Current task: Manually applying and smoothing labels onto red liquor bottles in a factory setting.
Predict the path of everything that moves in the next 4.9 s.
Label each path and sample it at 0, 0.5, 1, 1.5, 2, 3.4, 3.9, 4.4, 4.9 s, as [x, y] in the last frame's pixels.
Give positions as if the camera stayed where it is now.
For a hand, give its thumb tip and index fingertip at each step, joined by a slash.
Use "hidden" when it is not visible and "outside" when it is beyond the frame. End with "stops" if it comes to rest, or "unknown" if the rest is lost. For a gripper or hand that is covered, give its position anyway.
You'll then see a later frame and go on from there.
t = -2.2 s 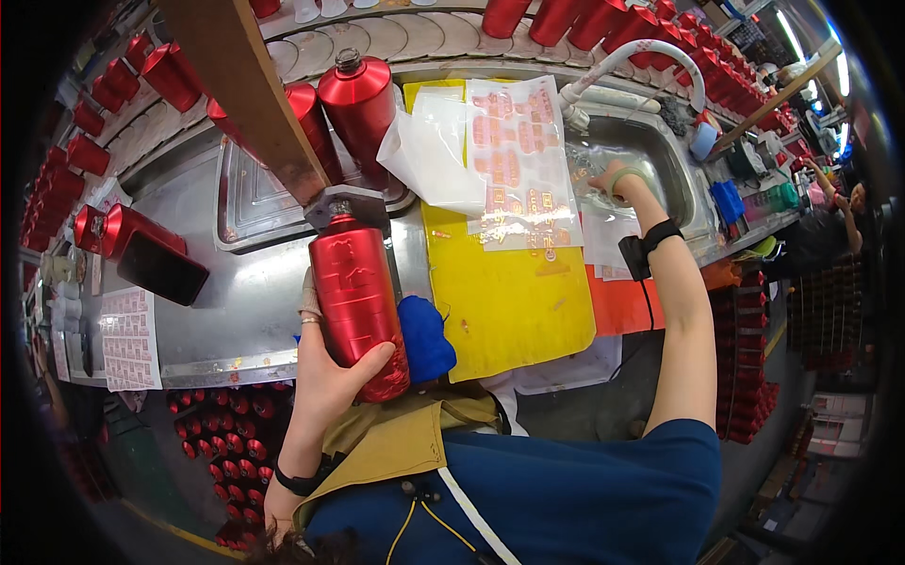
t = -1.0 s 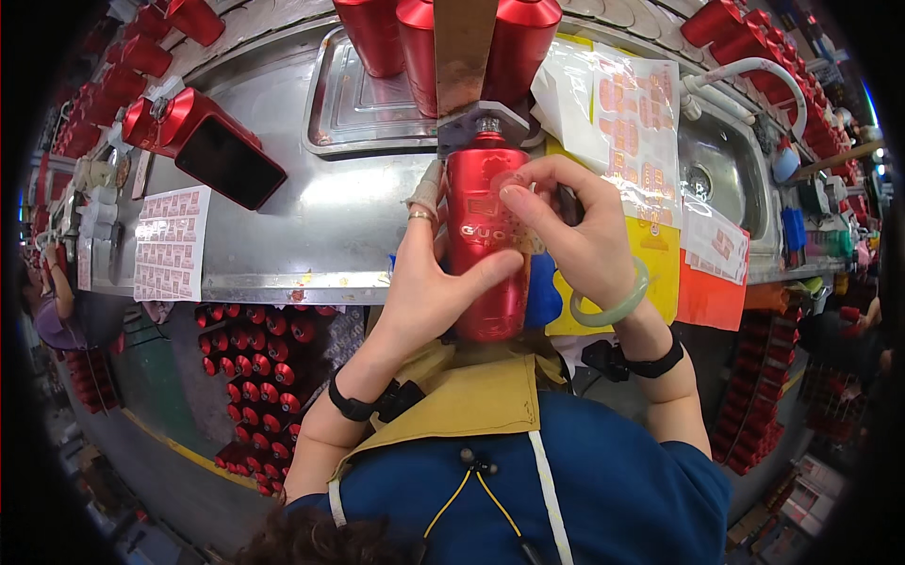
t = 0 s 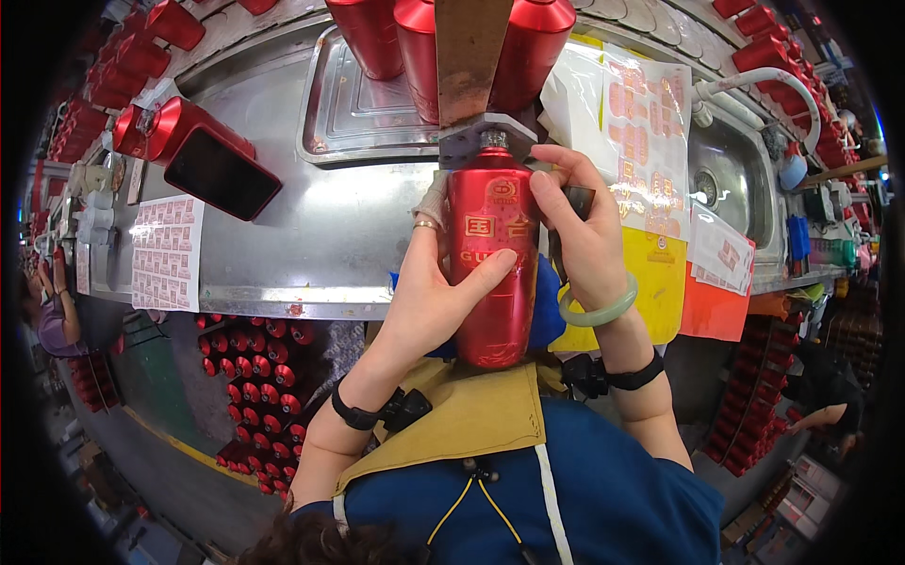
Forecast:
clear decal with gold lettering: [498, 230] [498, 237] [498, 235] [502, 236] [498, 241] stops
small black scraper: [574, 208] [572, 237] [571, 222] [566, 208] [564, 219] [569, 205] [582, 197] stops
left hand: [510, 254]/[467, 184] [473, 219]/[446, 166] [485, 226]/[450, 167] [493, 222]/[450, 162] [486, 196]/[467, 157] [481, 204]/[462, 160] [477, 196]/[462, 156] [476, 197]/[462, 157] unknown
right hand: [533, 180]/[531, 155] [530, 212]/[534, 178] [521, 200]/[528, 165] [516, 179]/[519, 163] [501, 209]/[519, 168] [517, 187]/[517, 174] stops

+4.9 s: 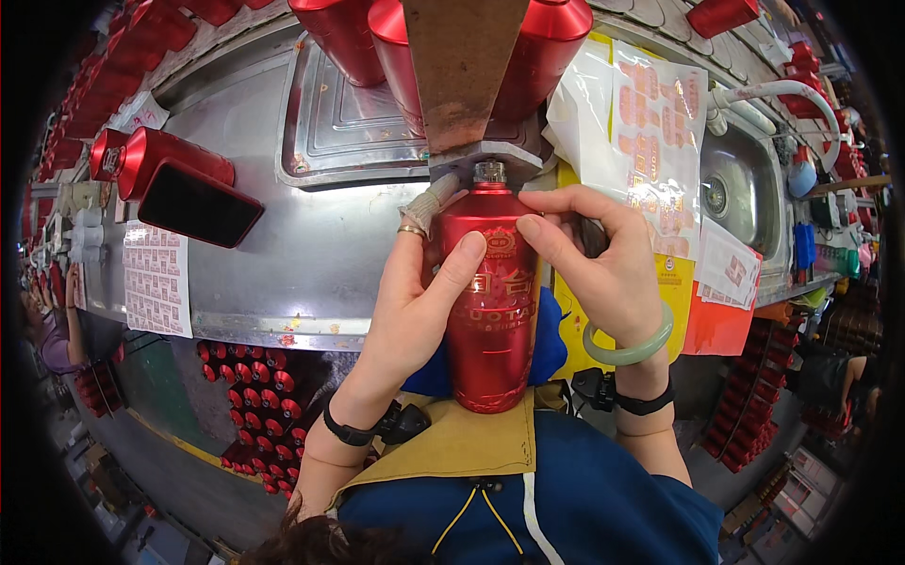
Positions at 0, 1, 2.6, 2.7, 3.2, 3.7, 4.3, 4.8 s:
clear decal with gold lettering: [496, 285] [498, 285] [495, 290] [495, 286] [494, 281] [492, 282] [713, 168] [671, 203]
small black scraper: [591, 236] [571, 240] [573, 247] [573, 244] [573, 245] [550, 266] [752, 176] [727, 201]
right hand: [523, 226]/[524, 207] [495, 233]/[521, 204] [507, 255]/[523, 199] [507, 254]/[522, 198] [518, 248]/[511, 196] [523, 256]/[512, 240] [731, 166]/[729, 154] [712, 181]/[712, 180]

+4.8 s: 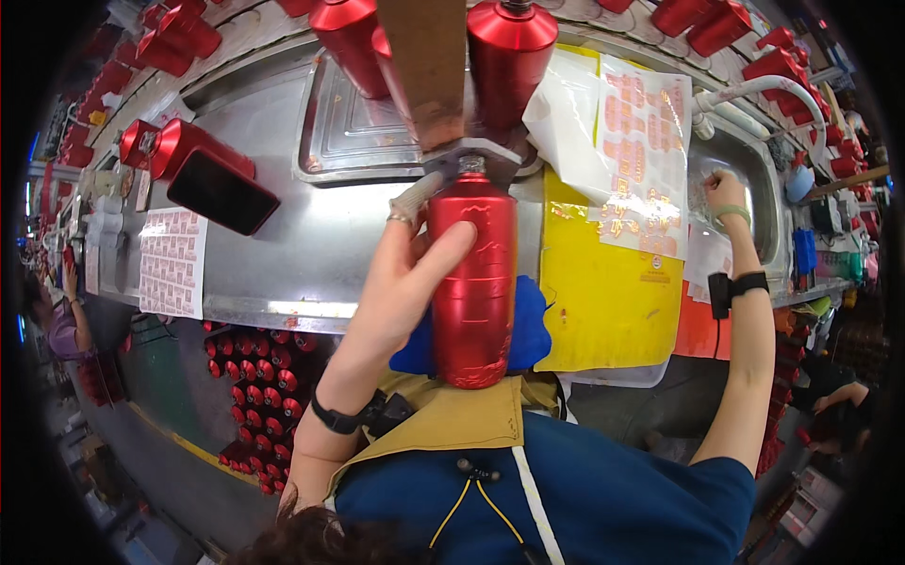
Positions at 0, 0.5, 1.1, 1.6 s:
clear decal with gold lettering: [645, 195] [505, 262] [480, 253] [481, 263]
small black scraper: [702, 190] [607, 230] [541, 196] [549, 234]
left hand: [461, 228]/[441, 180] [404, 219]/[420, 177] [489, 273]/[441, 192] [471, 211]/[456, 174]
right hand: [707, 189]/[707, 189] [563, 227]/[535, 215] [483, 209]/[500, 185] [498, 219]/[505, 188]

